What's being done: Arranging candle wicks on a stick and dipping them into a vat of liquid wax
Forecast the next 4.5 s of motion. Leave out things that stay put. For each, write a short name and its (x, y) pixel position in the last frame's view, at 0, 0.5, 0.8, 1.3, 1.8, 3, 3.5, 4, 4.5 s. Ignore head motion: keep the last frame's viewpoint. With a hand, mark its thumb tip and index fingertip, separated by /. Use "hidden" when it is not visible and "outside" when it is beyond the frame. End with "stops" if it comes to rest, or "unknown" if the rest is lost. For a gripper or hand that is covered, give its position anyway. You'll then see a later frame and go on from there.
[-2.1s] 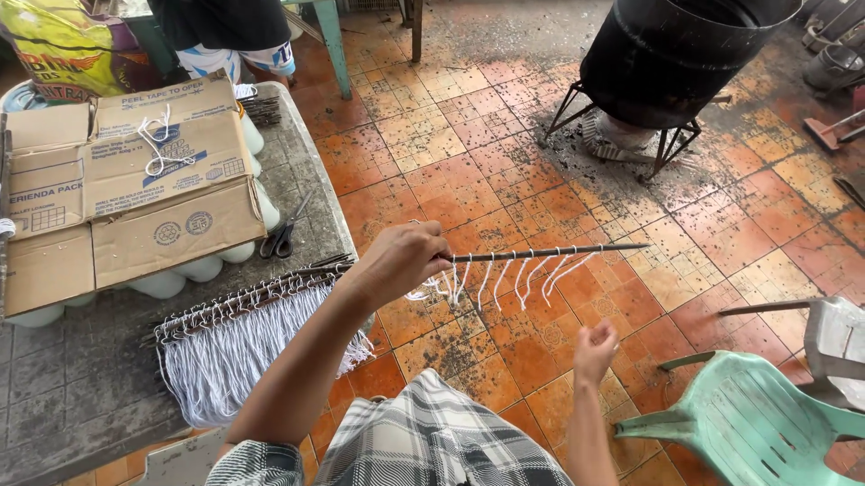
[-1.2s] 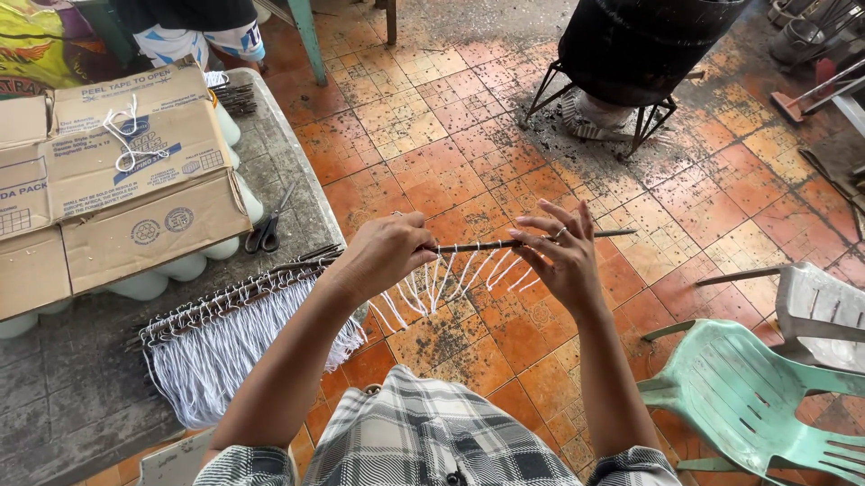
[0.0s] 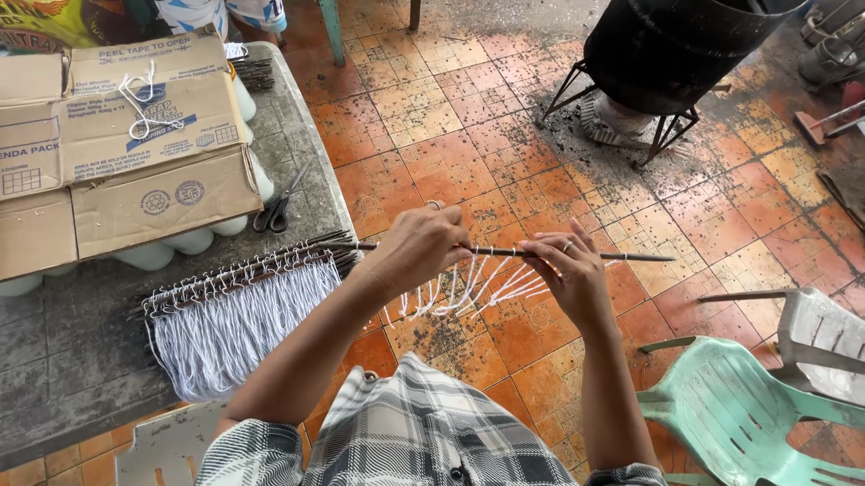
wooden stick with white wicks: (508, 252) (555, 268) (577, 254) (566, 169) (564, 85) outside outside outside (708, 4)
left hand: (470, 255)/(463, 252) (530, 274)/(516, 267) (552, 260)/(539, 255) (545, 176)/(539, 172) (545, 94)/(542, 89) outside outside outside (696, 2)/outside
right hand: (525, 258)/(521, 246) (548, 285)/(556, 251) (569, 261)/(570, 245) (571, 168)/(568, 157) (567, 83)/(567, 70) outside outside outside outside

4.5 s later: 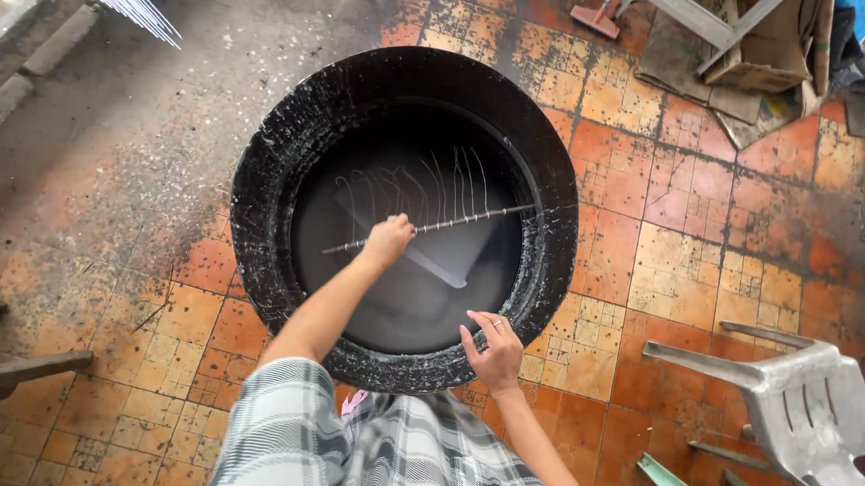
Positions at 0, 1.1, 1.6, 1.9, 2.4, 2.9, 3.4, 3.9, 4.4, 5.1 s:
wooden stick with white wicks: (430, 228) (429, 163) (424, 197) (432, 203) (433, 231) (433, 234) (430, 226) (415, 189) (404, 190) (428, 292)
left hand: (411, 236)/(408, 232) (410, 171)/(407, 164) (408, 203)/(406, 198) (407, 208)/(408, 209) (414, 235)/(411, 237) (414, 237)/(412, 239) (411, 228)/(410, 231) (404, 196)/(400, 192) (388, 185)/(376, 191) (370, 307)/(355, 289)
right hand: (462, 326)/(468, 316) (464, 330)/(467, 324) (463, 319)/(467, 312) (467, 315)/(469, 305) (466, 309)/(467, 300) (465, 309)/(467, 301) (465, 308)/(466, 301) (459, 325)/(465, 317) (488, 215)/(493, 187) (481, 296)/(481, 285)

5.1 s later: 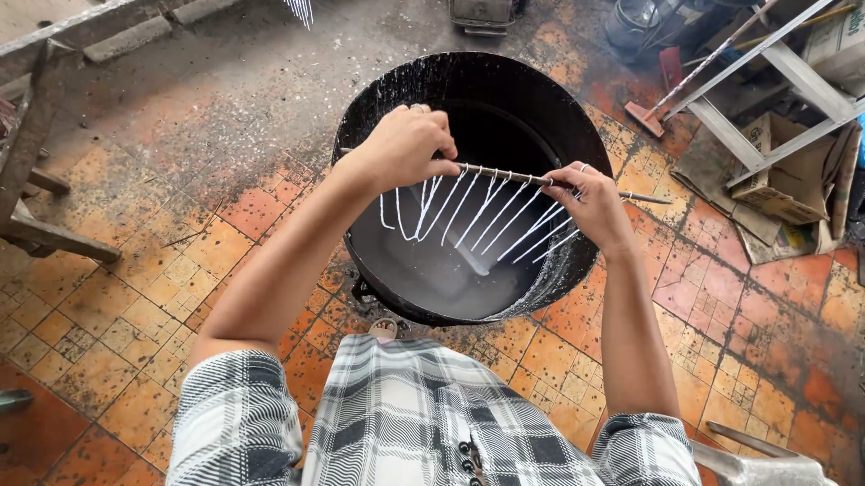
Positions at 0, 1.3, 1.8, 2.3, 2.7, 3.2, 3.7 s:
wooden stick with white wicks: (503, 174) (511, 186) (509, 179) (515, 157) (528, 125) (470, 209) (474, 201)
left hand: (457, 172)/(447, 159) (392, 173)/(400, 167) (384, 168)/(383, 165) (385, 137)/(388, 126) (381, 227)/(384, 224) (409, 212)/(413, 213) (418, 165)/(418, 164)
right hand: (542, 188)/(543, 181) (550, 200)/(550, 196) (541, 192)/(543, 185) (543, 174)/(543, 164) (550, 141)/(553, 133) (490, 222)/(493, 215) (493, 224)/(496, 218)

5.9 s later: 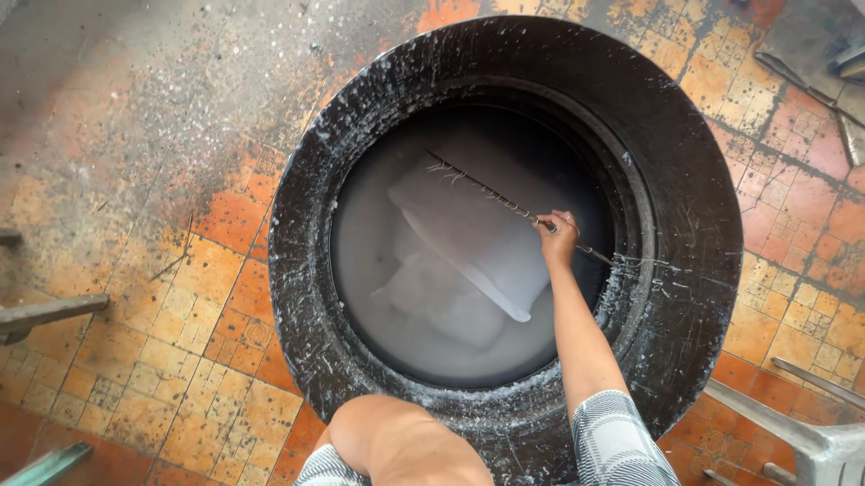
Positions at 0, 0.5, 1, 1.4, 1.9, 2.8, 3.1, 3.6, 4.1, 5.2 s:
wooden stick with white wicks: (519, 209) (518, 210) (528, 203) (617, 291) (648, 357) (632, 407) (627, 430) (627, 445) outside outside
right hand: (534, 225)/(540, 218) (532, 223)/(537, 217) (551, 222)/(557, 216) (617, 242)/(629, 235) (694, 364)/(715, 357) (679, 420)/(702, 419) (682, 443)/(708, 437) (683, 442)/(707, 434) (691, 462)/(717, 455) outside

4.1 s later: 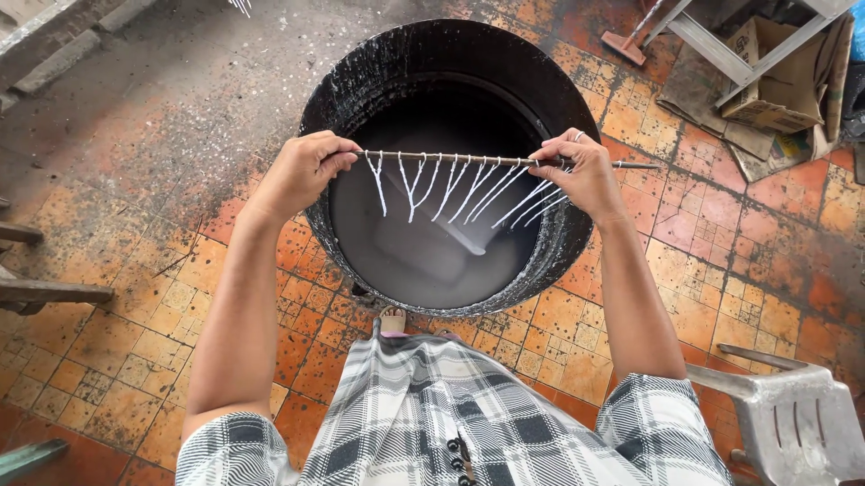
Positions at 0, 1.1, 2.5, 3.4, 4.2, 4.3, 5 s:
wooden stick with white wicks: (492, 159) (501, 149) (553, 114) (517, 116) (527, 129) (527, 133) (537, 129)
left hand: (356, 154)/(359, 153) (357, 145)/(360, 148) (336, 121)/(340, 121) (320, 133)/(327, 128) (341, 142)/(346, 138) stops
right hand: (528, 171)/(535, 156) (621, 145)/(617, 136) (527, 213)/(519, 193) (529, 285)/(528, 271) (513, 323)/(511, 307) (507, 316)/(506, 311) (485, 229)/(481, 193)

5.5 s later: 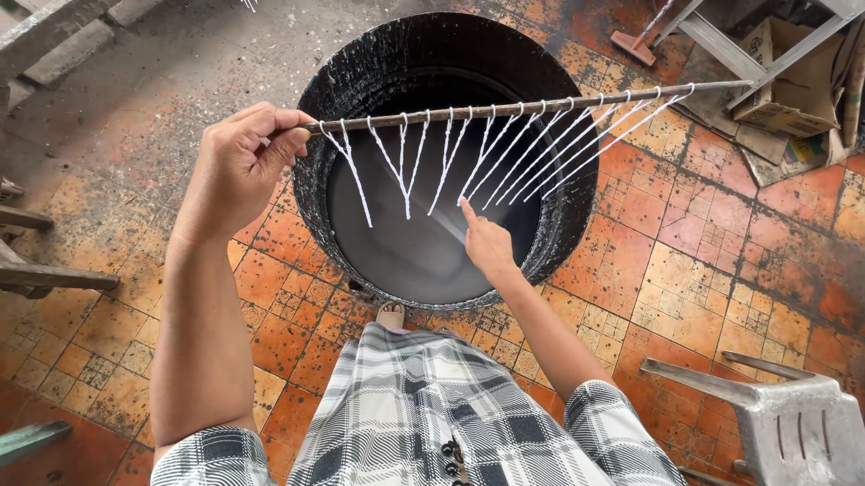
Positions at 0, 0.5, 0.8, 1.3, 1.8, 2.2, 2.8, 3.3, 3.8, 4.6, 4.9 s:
wooden stick with white wicks: (516, 108) (504, 101) (502, 117) (501, 120) (499, 108) (500, 119) (513, 139) (512, 137) (514, 140) (521, 147) (519, 152)
left hand: (305, 122)/(311, 122) (290, 124)/(295, 122) (300, 136)/(306, 135) (295, 141)/(299, 138) (273, 136)/(279, 133) (286, 142)/(293, 141) (305, 153)/(311, 152) (294, 154)/(303, 151) (303, 156)/(312, 154) (307, 159)/(319, 156) (313, 163)/(322, 160)
right hand: (471, 231)/(462, 200) (459, 301)/(474, 314) (477, 217)/(480, 175) (461, 217)/(451, 184) (448, 247)/(435, 224) (448, 291)/(457, 304) (448, 225)/(432, 193) (437, 254)/(422, 232) (435, 286)/(436, 289) (420, 271)/(408, 244) (422, 247)/(411, 206)

